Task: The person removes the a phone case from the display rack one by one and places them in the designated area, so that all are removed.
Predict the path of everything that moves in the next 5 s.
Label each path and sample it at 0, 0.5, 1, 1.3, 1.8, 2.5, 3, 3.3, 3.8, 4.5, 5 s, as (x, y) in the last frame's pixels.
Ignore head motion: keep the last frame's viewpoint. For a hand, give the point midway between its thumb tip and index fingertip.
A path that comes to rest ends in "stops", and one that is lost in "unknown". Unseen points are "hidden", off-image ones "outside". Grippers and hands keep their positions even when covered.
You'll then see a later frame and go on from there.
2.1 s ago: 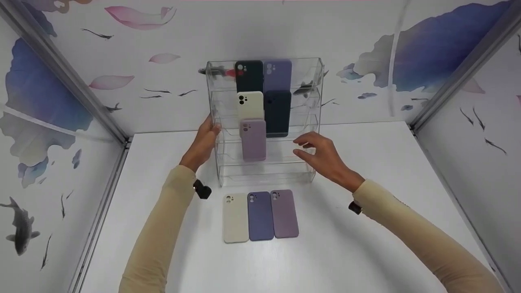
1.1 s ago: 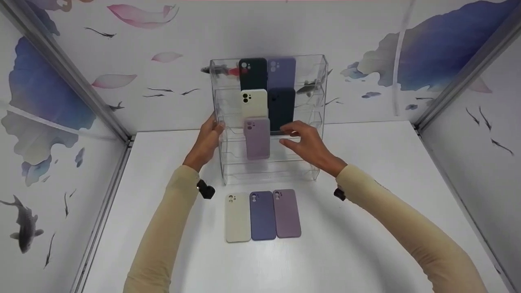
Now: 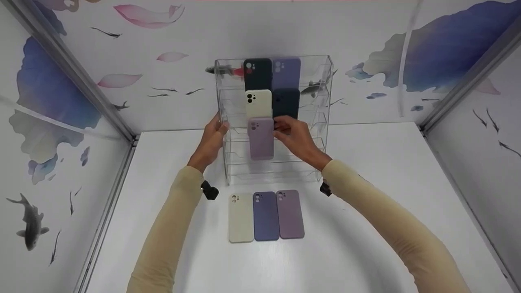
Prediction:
lilac phone case: (261, 138) (262, 141) (265, 139) (271, 137) (282, 145) (294, 159) (304, 169) (308, 177) (315, 187) (317, 200) (317, 206)
right hand: (276, 128) (276, 131) (279, 132) (286, 130) (297, 136) (310, 150) (321, 160) (325, 168) (331, 176) (332, 186) (330, 190)

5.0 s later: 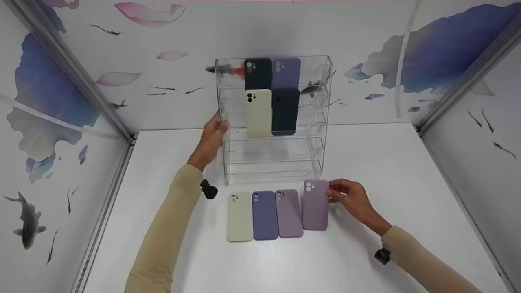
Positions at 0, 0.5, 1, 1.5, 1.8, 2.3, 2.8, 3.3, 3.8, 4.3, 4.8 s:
lilac phone case: (316, 205) (315, 207) (314, 211) (313, 213) (310, 213) (303, 214) stops
lilac phone case: (289, 213) (289, 213) (289, 213) (289, 213) (286, 213) (280, 214) stops
blue-violet phone case: (265, 215) (265, 215) (265, 215) (265, 215) (262, 215) (255, 216) stops
cream phone case: (240, 216) (240, 216) (240, 216) (240, 216) (238, 216) (230, 217) stops
right hand: (329, 189) (328, 190) (326, 194) (323, 196) (321, 196) (314, 197) (314, 187) (314, 159) (310, 137) (308, 119) (305, 110)

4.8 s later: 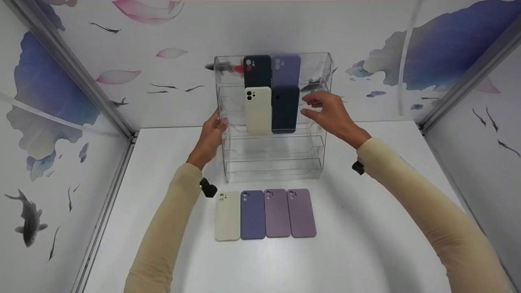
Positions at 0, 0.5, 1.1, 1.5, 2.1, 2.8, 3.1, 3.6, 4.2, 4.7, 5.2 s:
dark green phone case: (284, 110) (284, 109) (285, 111) (292, 109) (307, 111) (308, 132) (310, 142) (315, 154) (323, 171) (329, 184) (329, 197)
right hand: (305, 108) (302, 99) (300, 101) (306, 103) (323, 105) (324, 126) (325, 135) (330, 148) (338, 163) (344, 176) (343, 184)

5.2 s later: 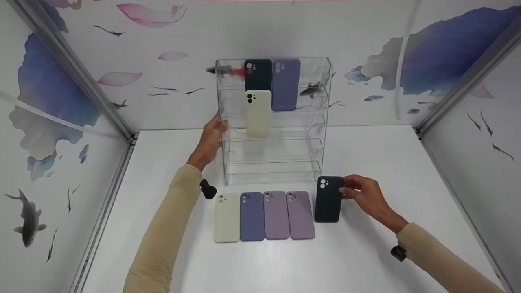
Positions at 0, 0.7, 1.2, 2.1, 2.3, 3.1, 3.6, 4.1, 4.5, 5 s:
dark green phone case: (328, 199) (326, 207) (325, 214) stops
right hand: (342, 187) (338, 191) (336, 197) (333, 183) (330, 171) (313, 141) (306, 129) (299, 116) (292, 110) (283, 104)

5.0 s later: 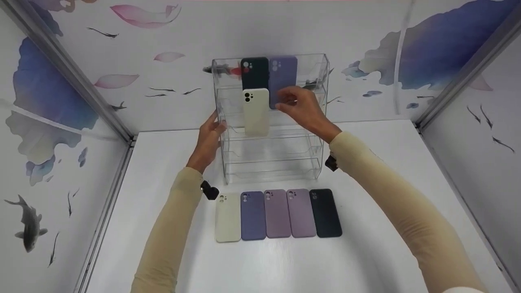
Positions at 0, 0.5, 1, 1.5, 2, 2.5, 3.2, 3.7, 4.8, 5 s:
cream phone case: (256, 112) (256, 112) (256, 112) (258, 112) (272, 104) (297, 110) (322, 135) (329, 140) (334, 164) (337, 169)
right hand: (280, 102) (274, 101) (269, 99) (270, 102) (288, 96) (314, 102) (339, 127) (346, 131) (350, 155) (355, 160)

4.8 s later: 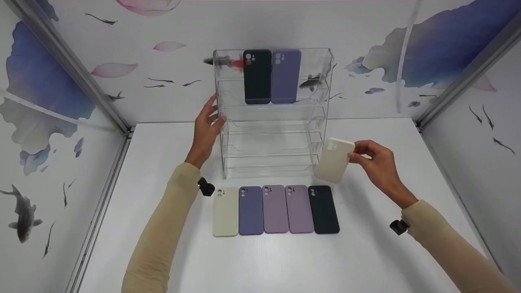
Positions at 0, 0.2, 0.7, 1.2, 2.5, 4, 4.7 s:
cream phone case: (335, 160) (338, 166) (349, 181) (355, 187) (348, 206) stops
right hand: (351, 153) (356, 157) (366, 172) (371, 177) (357, 189) (351, 130) (331, 104)

